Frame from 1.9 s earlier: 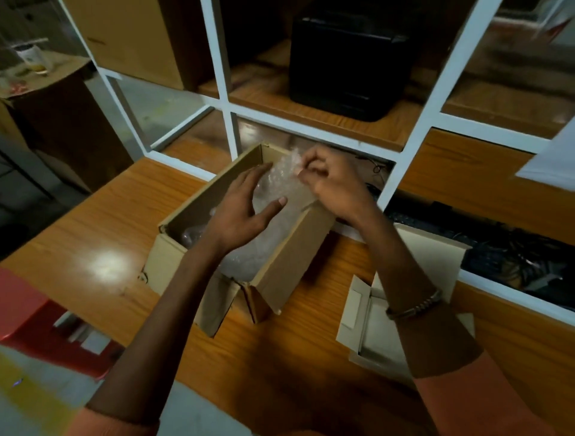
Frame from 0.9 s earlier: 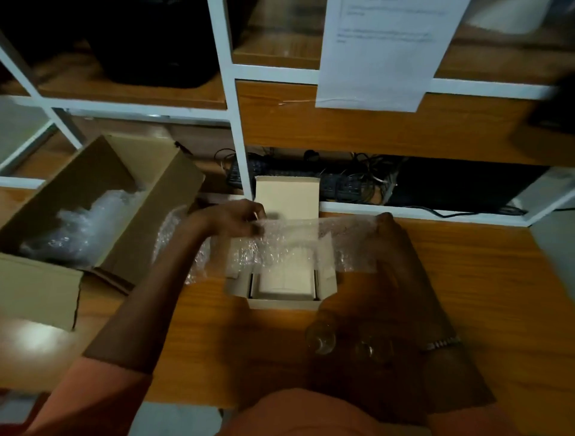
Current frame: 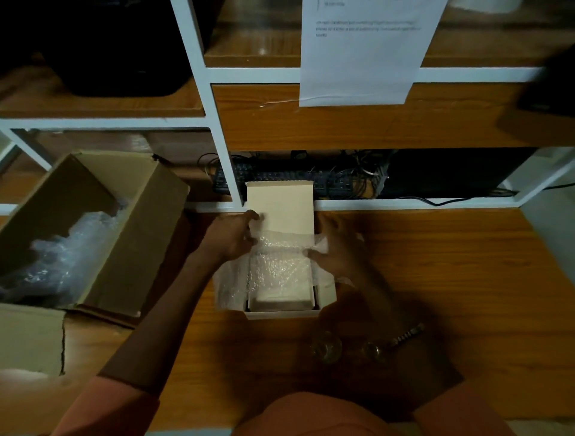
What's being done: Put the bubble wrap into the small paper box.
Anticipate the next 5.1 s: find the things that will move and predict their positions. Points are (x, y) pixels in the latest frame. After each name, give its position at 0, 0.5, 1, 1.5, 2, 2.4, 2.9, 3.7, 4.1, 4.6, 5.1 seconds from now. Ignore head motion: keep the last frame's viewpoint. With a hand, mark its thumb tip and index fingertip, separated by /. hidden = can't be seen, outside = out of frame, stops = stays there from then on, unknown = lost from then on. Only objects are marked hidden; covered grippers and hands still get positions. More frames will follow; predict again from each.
clear bubble wrap sheet: (280, 265) (287, 264) (278, 286) (277, 279) (283, 277) (281, 281) stops
clear bubble wrap sheet: hidden hidden hidden hidden hidden hidden hidden hidden (82, 256) (88, 254) (79, 220)
left hand: (258, 241)/(257, 218) (259, 256)/(252, 232) (225, 243)/(221, 233) (260, 306)/(255, 268) (255, 302)/(265, 275) (262, 296)/(262, 276) (260, 291)/(259, 278) (200, 231)/(200, 215) (33, 253)/(24, 248) (52, 254)/(44, 238) (48, 191)/(44, 183)
right hand: (300, 251)/(319, 213) (338, 237)/(347, 236) (323, 247)/(333, 224) (311, 297)/(294, 270) (300, 303)/(292, 292) (294, 281)/(288, 271) (302, 295)/(293, 275) (251, 228)/(246, 224) (87, 207)/(79, 200) (78, 235)/(81, 217) (85, 178)/(93, 144)

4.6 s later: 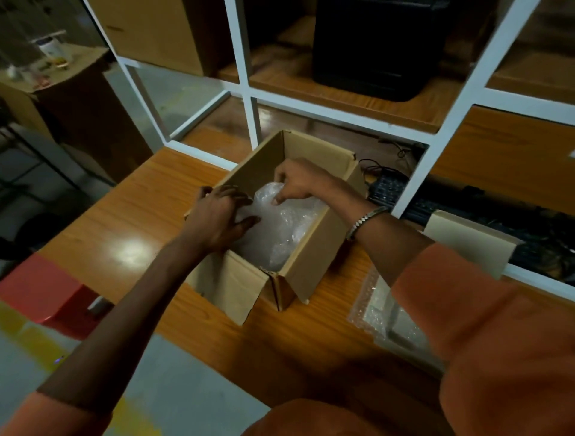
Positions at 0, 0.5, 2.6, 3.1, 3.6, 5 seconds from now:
clear bubble wrap sheet: (274, 225) (289, 197) (474, 310) (464, 324) (455, 336) (429, 325)
left hand: (257, 216)/(251, 198) (282, 164)/(278, 155) (389, 257)/(376, 257) unknown
right hand: (273, 206)/(277, 190) (315, 163)/(325, 132) (568, 301)/(563, 309) unknown

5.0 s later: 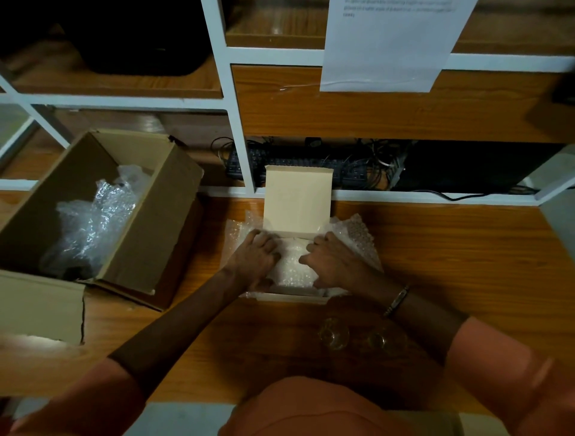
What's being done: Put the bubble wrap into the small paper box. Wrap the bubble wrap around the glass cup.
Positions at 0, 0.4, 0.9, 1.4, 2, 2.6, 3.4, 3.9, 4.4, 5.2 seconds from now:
clear bubble wrap sheet: hidden hidden hidden (96, 224) (66, 202) (181, 150) (293, 255) (303, 260) (292, 264) (294, 265)
left hand: (275, 281)/(277, 251) (275, 281)/(280, 255) (144, 196)/(142, 189) (60, 243)/(55, 223) (71, 160)/(55, 159) (100, 121)/(75, 121) (215, 220)/(211, 219) (233, 234)/(224, 213) (273, 282)/(282, 253) (273, 285)/(273, 263)
right hand: (312, 284)/(306, 261) (307, 282)/(304, 264) (201, 199)/(202, 194) (103, 202)/(86, 170) (88, 136)/(72, 113) (259, 159)/(259, 168) (358, 236)/(366, 239) (347, 234)/(358, 218) (319, 284)/(301, 249) (314, 287)/(310, 257)

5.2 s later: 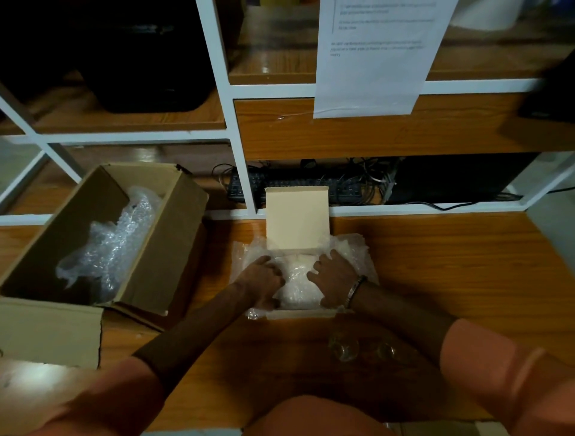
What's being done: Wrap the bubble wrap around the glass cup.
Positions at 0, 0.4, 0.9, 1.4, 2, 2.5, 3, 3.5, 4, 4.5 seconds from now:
long bubble wrap sheet: hidden hidden hidden hidden (119, 242) (90, 186) (178, 189) (289, 247) (327, 340) (331, 396)
left hand: (280, 302)/(278, 280) (283, 299)/(281, 277) (284, 304)/(281, 269) (239, 241)/(234, 222) (64, 287)/(58, 266) (122, 200)/(95, 167) (179, 185)/(106, 122) (234, 235)/(237, 214) (245, 302)/(241, 318) (278, 328)/(272, 337)
right hand: (320, 302)/(314, 272) (319, 302)/(311, 276) (320, 305)/(315, 273) (256, 229)/(251, 218) (130, 206)/(146, 192) (98, 128)/(95, 127) (206, 150)/(201, 158) (307, 199)/(303, 196) (340, 278)/(336, 279) (289, 320)/(282, 316)

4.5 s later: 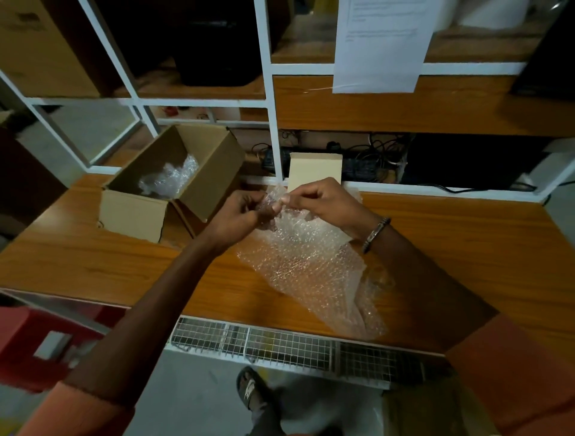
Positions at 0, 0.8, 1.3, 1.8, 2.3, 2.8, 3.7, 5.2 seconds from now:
long bubble wrap sheet: (310, 261) (311, 307) (312, 306) (310, 296) (313, 294) (305, 291) (290, 265) (278, 264)
clear glass cup: (337, 276) (337, 276) (331, 267) (290, 240) (297, 226) (289, 224) (294, 202) (295, 219)
left hand: (279, 205)/(275, 217) (266, 259)/(260, 274) (269, 254)/(266, 264) (277, 226)/(276, 235) (288, 205)/(285, 209) (291, 202)/(296, 193) (285, 207)/(289, 188) (288, 216)/(293, 202)
right hand: (286, 200)/(283, 202) (345, 257)/(344, 256) (324, 277)/(335, 256) (297, 242)/(297, 221) (308, 224)/(294, 192) (304, 225)/(292, 208) (305, 211)/(302, 187) (298, 202)/(294, 201)

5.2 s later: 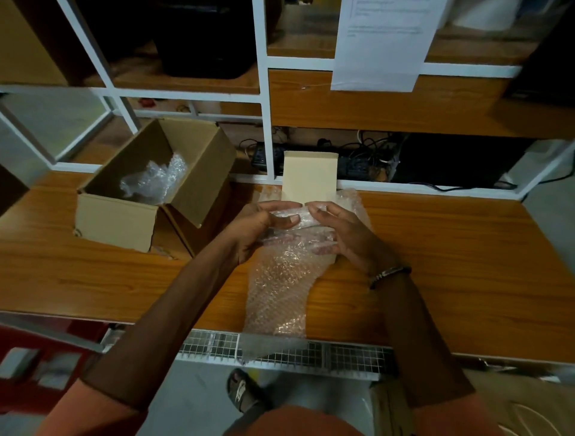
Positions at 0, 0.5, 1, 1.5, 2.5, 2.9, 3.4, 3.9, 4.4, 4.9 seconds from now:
long bubble wrap sheet: (287, 274) (304, 274) (305, 266) (299, 248) (318, 257) (312, 241) (311, 242) (309, 230) (308, 234) (308, 225)
left hand: (297, 223)/(299, 207) (293, 212)/(301, 220) (298, 240)/(299, 220) (277, 198)/(288, 202) (300, 213)/(305, 219) (305, 229)/(299, 211) (295, 212)/(303, 219) (306, 231)/(301, 216) (299, 219)/(310, 227) (309, 237)/(303, 204)
right hand: (309, 209)/(302, 206) (312, 227)/(313, 209) (312, 227)/(312, 215) (314, 233)/(315, 211) (314, 235)/(315, 208) (318, 216)/(317, 193) (321, 226)/(317, 207) (320, 217)/(320, 199) (320, 223)/(318, 199) (310, 221)/(317, 195)

